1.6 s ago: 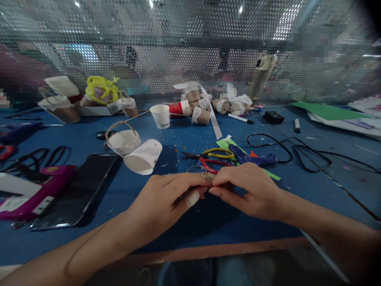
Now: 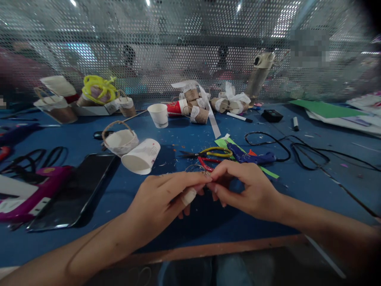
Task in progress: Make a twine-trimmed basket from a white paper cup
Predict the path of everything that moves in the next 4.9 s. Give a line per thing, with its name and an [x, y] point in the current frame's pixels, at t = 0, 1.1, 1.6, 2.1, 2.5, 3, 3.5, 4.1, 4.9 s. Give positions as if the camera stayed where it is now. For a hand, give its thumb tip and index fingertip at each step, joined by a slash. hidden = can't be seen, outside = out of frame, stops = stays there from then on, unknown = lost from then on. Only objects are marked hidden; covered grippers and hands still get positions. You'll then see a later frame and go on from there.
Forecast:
left hand: [193, 187]/[209, 181] [195, 187]/[204, 183] [196, 188]/[205, 184] [195, 189]/[206, 185] [196, 188]/[205, 186] [194, 189]/[204, 187] [198, 194]/[206, 189] [197, 186]/[205, 182] [195, 185]/[206, 181]
right hand: [211, 189]/[210, 189] [211, 188]/[210, 190] [205, 193]/[205, 191] [206, 195]/[212, 197] [205, 191]/[210, 196] [209, 188]/[210, 196] stops

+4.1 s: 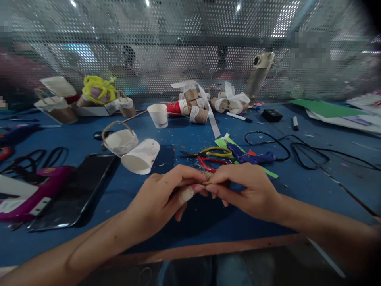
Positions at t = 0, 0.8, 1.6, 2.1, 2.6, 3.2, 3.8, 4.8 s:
short piece of jute twine: [207, 181] [206, 181] [202, 181] [206, 187] [204, 184] [203, 178] [200, 174] [197, 177]
blue hot glue gun: [243, 156] [243, 156] [243, 156] [247, 157] [252, 151] [256, 144] [236, 154] [252, 183]
left hand: [197, 185]/[204, 181] [194, 185]/[205, 181] [190, 183]/[198, 184] [195, 187]/[201, 189] [195, 183]/[200, 185] [195, 179]/[198, 181] [194, 175]/[197, 177] [189, 179]/[193, 179]
right hand: [208, 190]/[209, 196] [207, 189]/[208, 198] [242, 157]/[232, 156] [256, 165]/[250, 158] [252, 160]/[255, 152] [247, 150]/[254, 146] [220, 170]/[231, 157] [241, 188]/[251, 185]

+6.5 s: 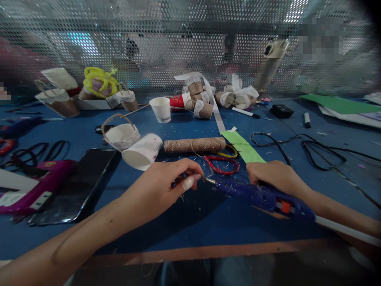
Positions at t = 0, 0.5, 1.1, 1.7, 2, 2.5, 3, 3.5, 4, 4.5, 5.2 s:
short piece of jute twine: [204, 178] [205, 178] [205, 174] [203, 170] [202, 170] [202, 169] [204, 173] [214, 189] [214, 191] [213, 190] [209, 186]
blue hot glue gun: hidden hidden [265, 194] [253, 152] stops
left hand: [194, 178]/[200, 178] [197, 179]/[200, 180] [198, 173]/[200, 174] [197, 168]/[199, 170] [197, 169]/[198, 171] [196, 167]/[198, 170] [200, 171]/[199, 174] [211, 185]/[209, 193] [214, 190]/[210, 197] [207, 193]/[209, 197] [201, 189]/[200, 187]

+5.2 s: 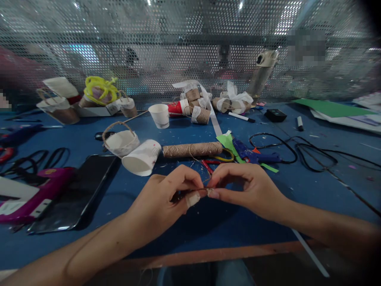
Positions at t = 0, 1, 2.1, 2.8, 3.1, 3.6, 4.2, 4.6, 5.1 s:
short piece of jute twine: [206, 190] [212, 191] [211, 191] [213, 189] [213, 190] [212, 192] [213, 196] stops
left hand: [198, 193]/[198, 191] [211, 195]/[206, 209] [205, 196]/[204, 202] [207, 194]/[204, 194] [208, 195]/[207, 199] [211, 200]/[213, 215] [210, 203]/[211, 222] [211, 205]/[213, 220] [212, 203]/[216, 217]
right hand: [209, 197]/[211, 192] [215, 196]/[217, 190] [214, 197]/[216, 189] [214, 192]/[218, 189] [217, 194]/[219, 190] [218, 196]/[219, 193] [219, 199]/[220, 195] [219, 203]/[220, 198] [220, 202]/[221, 197]

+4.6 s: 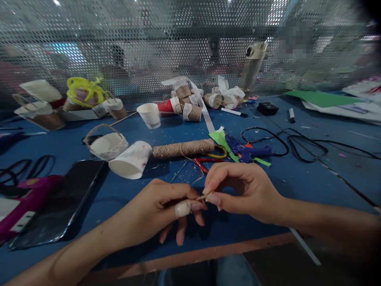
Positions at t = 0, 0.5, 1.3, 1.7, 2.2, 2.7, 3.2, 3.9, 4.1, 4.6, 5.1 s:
short piece of jute twine: [202, 198] [202, 197] [203, 194] [203, 195] [203, 197] [204, 189] [199, 183] [202, 191] [202, 188] [204, 192] [205, 199]
left hand: [201, 205]/[204, 220] [201, 204]/[206, 217] [196, 198]/[199, 198] [193, 200]/[197, 199] [202, 205]/[198, 207] [193, 194]/[199, 195] [202, 195]/[200, 204] [200, 204]/[203, 213] [201, 204]/[201, 213] [203, 206]/[202, 217] [206, 211]/[202, 224]
right hand: [208, 204]/[208, 198] [208, 203]/[209, 198] [209, 203]/[211, 199] [210, 205]/[211, 200] [208, 203]/[204, 184] [209, 197]/[204, 173] [227, 171]/[217, 172] [215, 162]/[214, 168] [223, 183]/[232, 200] [211, 199]/[209, 190] [210, 205]/[211, 199]

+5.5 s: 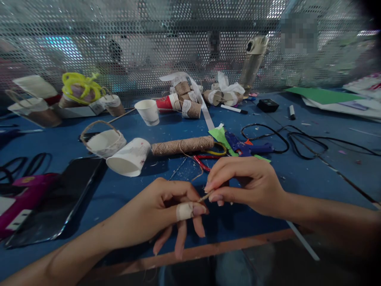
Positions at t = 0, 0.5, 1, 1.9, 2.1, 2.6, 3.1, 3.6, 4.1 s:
short piece of jute twine: [205, 198] [204, 198] [207, 208] [203, 186] [203, 186] [204, 191] [211, 209] [204, 199] [204, 192]
left hand: [205, 209]/[201, 223] [203, 211]/[203, 221] [206, 220]/[209, 231] [193, 192]/[197, 195] [198, 194]/[198, 202] [202, 202]/[204, 217] [210, 219]/[213, 238] [205, 204]/[207, 218] [205, 196]/[205, 219]
right hand: [211, 203]/[209, 197] [212, 210]/[205, 195] [218, 221]/[211, 204] [206, 198]/[199, 183] [206, 198]/[198, 184] [212, 210]/[198, 190] [217, 228]/[210, 210] [211, 212]/[215, 203] [210, 198]/[209, 191]

